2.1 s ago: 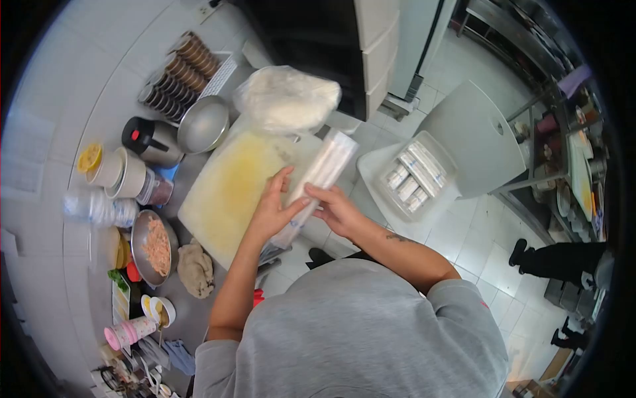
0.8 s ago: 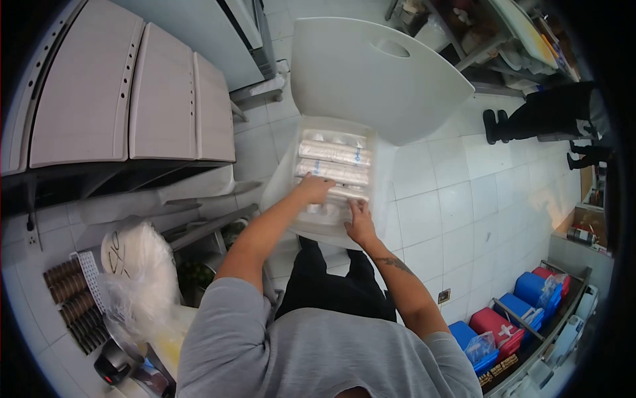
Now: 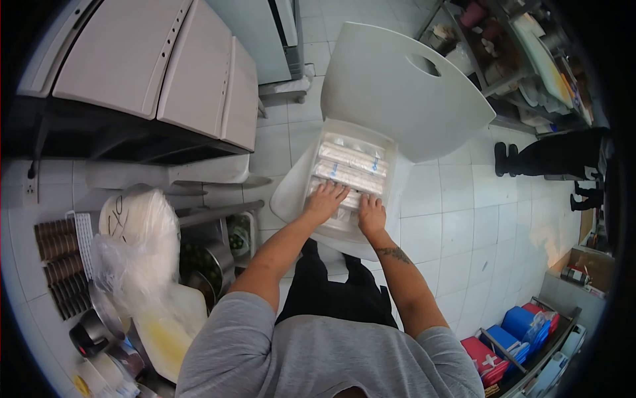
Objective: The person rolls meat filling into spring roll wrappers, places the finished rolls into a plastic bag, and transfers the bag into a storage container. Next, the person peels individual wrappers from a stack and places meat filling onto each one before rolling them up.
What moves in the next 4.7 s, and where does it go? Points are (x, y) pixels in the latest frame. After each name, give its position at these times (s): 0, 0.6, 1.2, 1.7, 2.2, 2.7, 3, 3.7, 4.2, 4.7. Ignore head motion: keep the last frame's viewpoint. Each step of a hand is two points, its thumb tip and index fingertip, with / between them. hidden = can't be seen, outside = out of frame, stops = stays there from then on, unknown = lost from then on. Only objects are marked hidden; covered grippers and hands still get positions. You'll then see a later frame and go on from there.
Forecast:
clear plastic bag of spring rolls: (345, 196) (344, 197) (332, 212) stops
plastic bag of stacked wrappers: (139, 239) (139, 239) (139, 239) (139, 239) (139, 239) (128, 256) (137, 226) (114, 292) hidden hidden
thin round spring roll wrapper: hidden hidden hidden hidden hidden hidden hidden (128, 276) outside (189, 321)
left hand: (336, 199)/(348, 185) (329, 199)/(345, 175) (309, 301)/(298, 283) outside outside outside outside outside outside outside
right hand: (364, 213)/(364, 195) (355, 216)/(360, 184) (321, 249)/(315, 222) outside/(259, 384) outside (128, 300)/(125, 301) (136, 254)/(138, 256) (92, 290)/(96, 280) unknown

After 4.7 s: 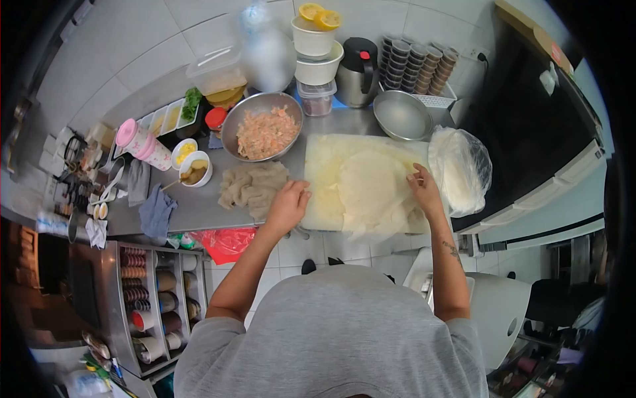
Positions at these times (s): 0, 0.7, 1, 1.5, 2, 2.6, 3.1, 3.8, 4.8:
thin round spring roll wrapper: (378, 192) (383, 190) (330, 175) (415, 205) (393, 173) stops
thin round spring roll wrapper: hidden hidden hidden (474, 170) (516, 151) (360, 197) (368, 174) (371, 148) (354, 208)
left hand: (308, 193)/(307, 186) (360, 202)/(363, 196) (306, 175)/(307, 171) (419, 188)/(421, 186) (462, 156)/(462, 133) (327, 166)/(325, 165) (323, 148)/(324, 146) (321, 132)/(326, 129) (342, 197)/(349, 191)
right hand: (407, 177)/(413, 165) (453, 182)/(457, 176) (450, 178)/(454, 175) (496, 139)/(498, 142) (530, 109)/(523, 116) (400, 183)/(402, 178) (416, 165)/(416, 164) (423, 139)/(422, 137) (351, 209)/(350, 187)

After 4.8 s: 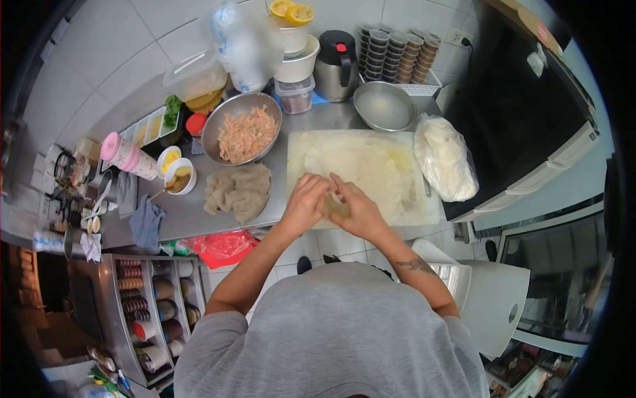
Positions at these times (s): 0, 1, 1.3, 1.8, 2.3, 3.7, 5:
thin round spring roll wrapper: (340, 205) (341, 195) (346, 195) (344, 188) (350, 188) stops
left hand: (325, 195)/(331, 189) (341, 135)/(341, 129) (313, 164)/(311, 159) (319, 150)/(320, 142) (384, 113)/(392, 116) (361, 133)/(366, 126) (330, 170)/(329, 152)
right hand: (335, 206)/(332, 185) (390, 213)/(397, 200) (401, 196)/(402, 181) (395, 183)/(395, 167) (395, 176)/(398, 158) (387, 159)/(388, 161) (393, 172)/(394, 156)

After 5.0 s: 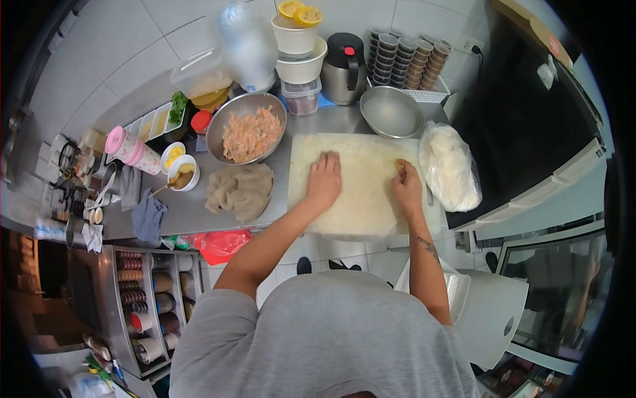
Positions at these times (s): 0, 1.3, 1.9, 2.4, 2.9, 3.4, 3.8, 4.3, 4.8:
portion of pink meat filling: hidden hidden hidden hidden hidden (261, 139) (288, 132) (346, 194) (342, 193)
left hand: (333, 174)/(332, 156) (379, 146)/(386, 149) (328, 172)/(324, 164) (347, 182)/(345, 172) (280, 150)/(259, 137) (275, 154)/(271, 146) (293, 143)/(297, 130) (344, 196)/(345, 194) (304, 143)/(294, 127)
right hand: (396, 179)/(398, 163) (404, 189)/(405, 175) (404, 190)/(402, 175) (405, 190)/(400, 177) (406, 189)/(402, 177) (405, 191)/(402, 178) (407, 188)/(406, 177) (359, 203)/(356, 190) (356, 206)/(356, 189)

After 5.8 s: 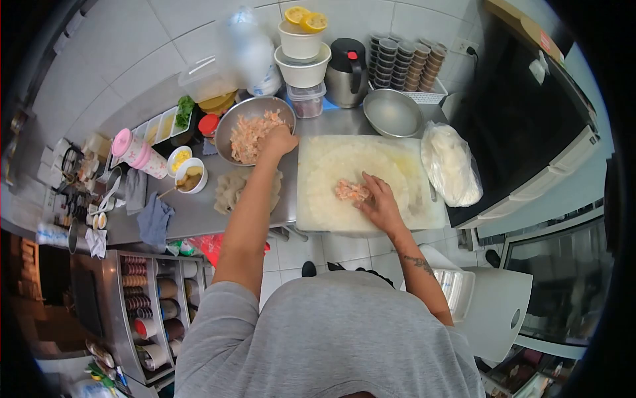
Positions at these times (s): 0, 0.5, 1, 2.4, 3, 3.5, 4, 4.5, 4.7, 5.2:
portion of pink meat filling: (351, 191) (355, 191) (355, 191) (350, 191) (349, 190) (344, 190) (365, 191) (370, 192) (359, 190) (370, 190)
small pinch of pink meat filling: (278, 131) (311, 136) (351, 190) hidden hidden hidden hidden hidden hidden hidden
left hand: (297, 138)/(284, 134) (323, 140)/(318, 138) (350, 193)/(354, 190) (339, 190)/(341, 186) (344, 200)/(347, 185) (331, 193)/(334, 184) (358, 192)/(362, 189) (367, 191)/(368, 189) (378, 196)/(380, 193) (375, 202)/(377, 187)
right hand: (358, 206)/(365, 174) (390, 204)/(395, 181) (359, 198)/(358, 187) (367, 195)/(367, 186) (353, 195)/(351, 185) (356, 196)/(356, 183) (370, 201)/(368, 186) (387, 195)/(387, 183) (388, 197)/(384, 188) (386, 203)/(386, 186)

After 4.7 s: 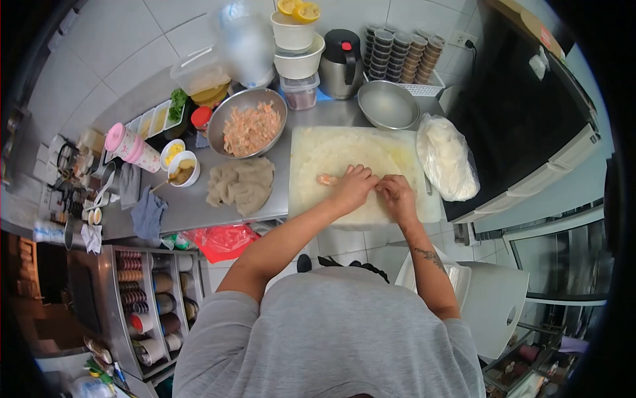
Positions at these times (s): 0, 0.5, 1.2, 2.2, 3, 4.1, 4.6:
portion of pink meat filling: (353, 182) (364, 183) (360, 185) (339, 183) (350, 184) (352, 183) (342, 185)
left hand: (371, 188)/(374, 186) (369, 194)/(371, 180) (350, 192)/(351, 178) (320, 190)/(323, 177) (312, 181)/(313, 179) (342, 191)/(344, 180) (327, 188)/(328, 176)
right hand: (382, 190)/(378, 180) (380, 196)/(380, 178) (375, 193)/(376, 177) (336, 188)/(333, 175) (394, 189)/(393, 179) (357, 192)/(358, 176) (341, 189)/(340, 170)

